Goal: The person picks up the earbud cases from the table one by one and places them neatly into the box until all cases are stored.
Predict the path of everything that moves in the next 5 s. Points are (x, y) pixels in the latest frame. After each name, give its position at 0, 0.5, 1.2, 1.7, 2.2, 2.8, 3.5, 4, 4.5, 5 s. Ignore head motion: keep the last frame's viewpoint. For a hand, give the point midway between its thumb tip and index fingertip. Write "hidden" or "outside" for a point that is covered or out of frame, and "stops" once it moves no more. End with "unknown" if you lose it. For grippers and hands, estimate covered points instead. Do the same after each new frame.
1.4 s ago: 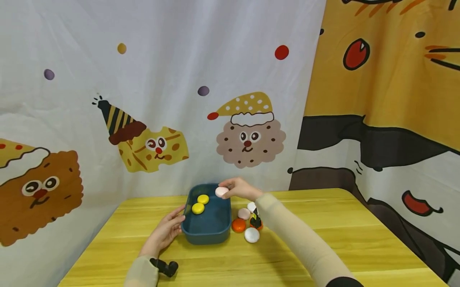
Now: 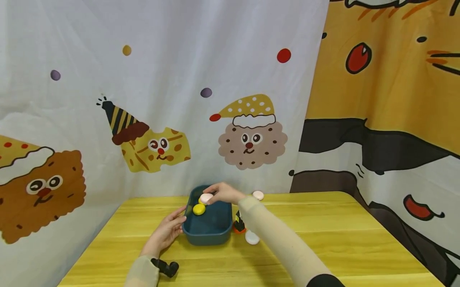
pink earbud case: (206, 198) (202, 199) (198, 200) (197, 202) (196, 206) (206, 216) stops
right hand: (205, 199) (201, 201) (197, 201) (194, 203) (193, 206) (197, 200) (233, 183) (254, 185) (263, 191) (260, 193)

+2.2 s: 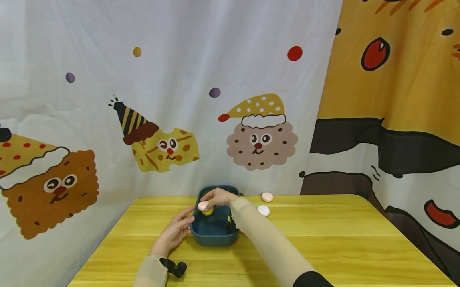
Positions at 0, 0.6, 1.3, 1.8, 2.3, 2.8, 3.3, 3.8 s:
pink earbud case: (204, 206) (215, 217) stops
right hand: (202, 206) (205, 200) (241, 184) (263, 186) (272, 192) (269, 194) (267, 195) (264, 199)

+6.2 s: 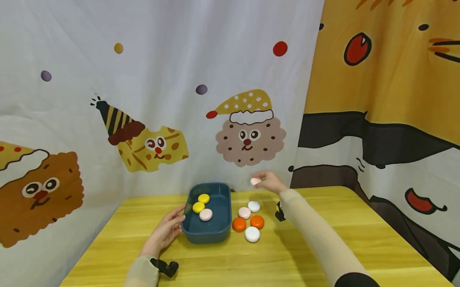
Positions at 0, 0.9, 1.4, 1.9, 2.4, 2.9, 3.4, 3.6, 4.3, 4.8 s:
pink earbud case: (257, 182) (255, 184) (249, 184) (240, 184) (234, 183) (227, 187) (223, 190) (221, 191) (216, 190) (215, 192)
right hand: (255, 183) (254, 185) (247, 186) (238, 186) (232, 184) (226, 189) (221, 190) (219, 192) (214, 191) (214, 193)

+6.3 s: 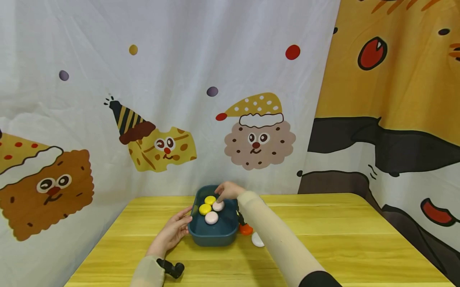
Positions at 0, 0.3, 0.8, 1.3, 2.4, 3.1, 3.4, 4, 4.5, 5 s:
white earbud case: (260, 210) (260, 210) (260, 210) (260, 210) (261, 210) (261, 210) (263, 208) (264, 200) (264, 191) (261, 189)
right hand: (217, 199) (217, 198) (225, 189) (245, 193) (260, 209) (261, 211) (263, 210) (264, 201) (264, 192) (260, 189)

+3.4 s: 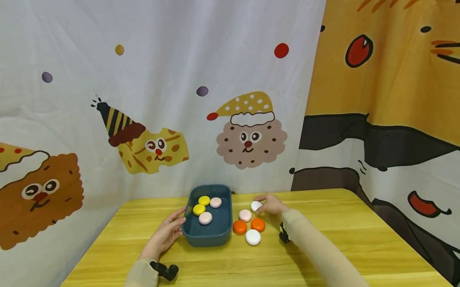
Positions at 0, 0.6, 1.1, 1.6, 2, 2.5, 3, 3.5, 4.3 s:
white earbud case: (257, 206) (257, 198) (257, 189) (254, 188) (253, 187) (248, 184) (239, 185) (232, 187) (224, 190)
right hand: (256, 208) (257, 200) (257, 191) (253, 188) (252, 187) (247, 185) (237, 187) (230, 188) (222, 191)

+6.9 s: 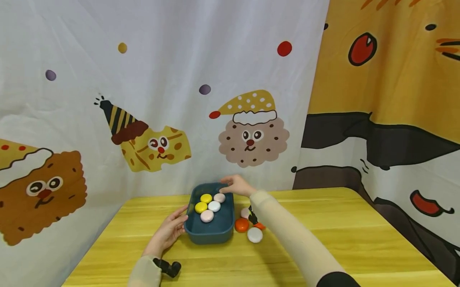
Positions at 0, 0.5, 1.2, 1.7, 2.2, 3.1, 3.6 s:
right hand: (221, 187) (238, 186) (256, 205) (259, 212) (259, 220) stops

